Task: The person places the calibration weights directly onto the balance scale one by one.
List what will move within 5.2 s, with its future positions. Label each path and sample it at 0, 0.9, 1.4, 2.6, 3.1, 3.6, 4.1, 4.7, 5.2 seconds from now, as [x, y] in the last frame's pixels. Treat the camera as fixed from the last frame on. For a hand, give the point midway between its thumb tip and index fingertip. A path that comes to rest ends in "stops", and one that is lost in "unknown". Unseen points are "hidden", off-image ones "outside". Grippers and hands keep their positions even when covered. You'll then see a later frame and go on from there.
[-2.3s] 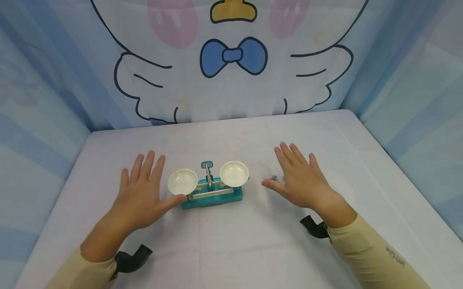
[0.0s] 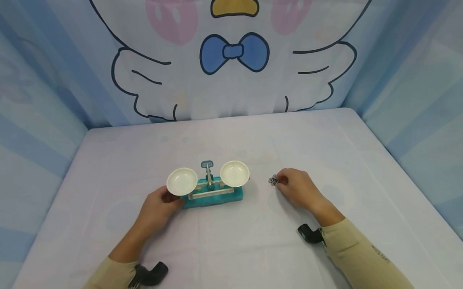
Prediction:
medium silver calibration weight: [276, 181] [277, 180] [272, 172] [230, 169] [228, 172] stops
right hand: [278, 182] [277, 182] [275, 171] [231, 168] [229, 170] [231, 169] [263, 160] [278, 173] [276, 176]

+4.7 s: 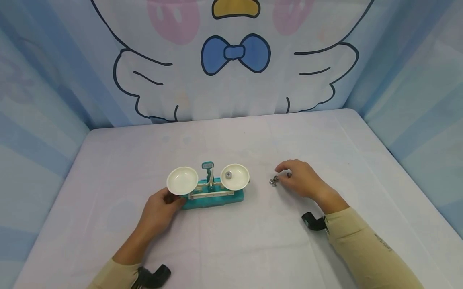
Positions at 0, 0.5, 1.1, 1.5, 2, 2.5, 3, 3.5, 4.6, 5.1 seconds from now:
medium silver calibration weight: [276, 178] [276, 177] [276, 175] [272, 171] [262, 168] [244, 167] [236, 170] [233, 172] stops
right hand: [279, 174] [277, 177] [277, 174] [273, 170] [263, 167] [246, 167] [237, 169] [234, 170] [234, 170] [239, 167]

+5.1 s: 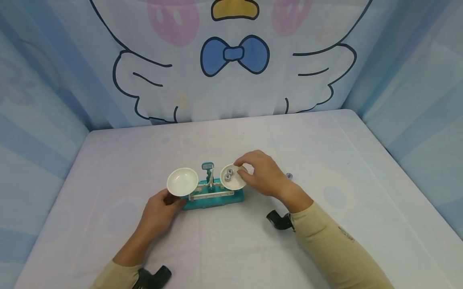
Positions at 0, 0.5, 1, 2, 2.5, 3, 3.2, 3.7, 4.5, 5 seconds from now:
small silver calibration weight: [273, 185] [273, 185] [273, 185] [273, 184] [273, 184] [273, 184] [274, 183] [276, 177] [268, 169] [249, 170]
right hand: [239, 168] [268, 167] [276, 177] [274, 181] [275, 183] [275, 183] [275, 183] [278, 176] [268, 168] [251, 169]

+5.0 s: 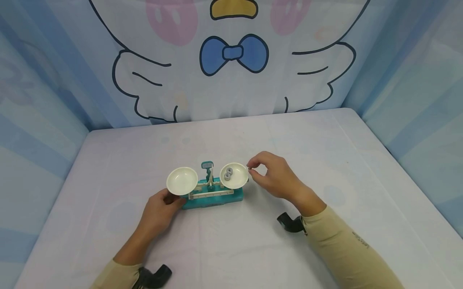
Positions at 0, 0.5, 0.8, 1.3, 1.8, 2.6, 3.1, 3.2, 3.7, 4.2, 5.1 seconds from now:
small silver calibration weight: [249, 169] [235, 172] stops
small silver calibration weight: [270, 181] [270, 181] [270, 181] [270, 181] [270, 181] [270, 181] [270, 181] [270, 181] [271, 180] [269, 177] [245, 177]
right hand: [250, 168] [238, 171] [236, 172] [235, 171] [236, 170] [270, 168] [273, 177] [273, 178] [271, 179] [270, 177] [246, 176]

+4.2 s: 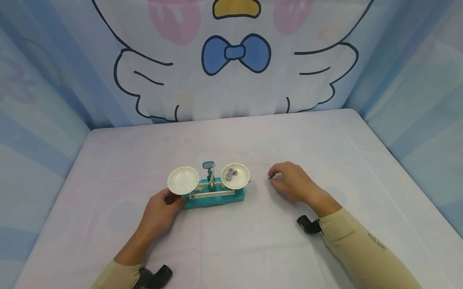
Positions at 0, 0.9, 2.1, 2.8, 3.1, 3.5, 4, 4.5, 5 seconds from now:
small silver calibration weight: [270, 177] [246, 177] [234, 176] stops
large silver calibration weight: [290, 176] [290, 176] [290, 176] [290, 176] [290, 176] [290, 176] [289, 176] [288, 176] [266, 169]
right hand: [271, 178] [247, 177] [237, 177] [245, 172] [254, 172] [280, 172] [290, 174] [290, 175] [268, 169]

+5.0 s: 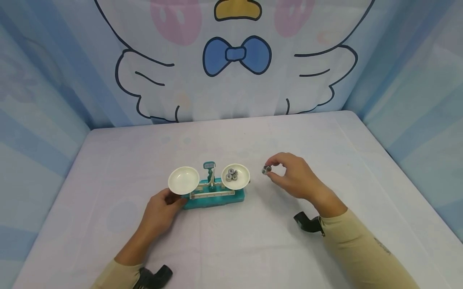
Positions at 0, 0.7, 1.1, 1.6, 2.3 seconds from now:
large silver calibration weight: [266, 169] [198, 164] [184, 172] [182, 174] [183, 177]
right hand: [267, 170] [200, 165] [186, 174] [183, 175] [210, 157]

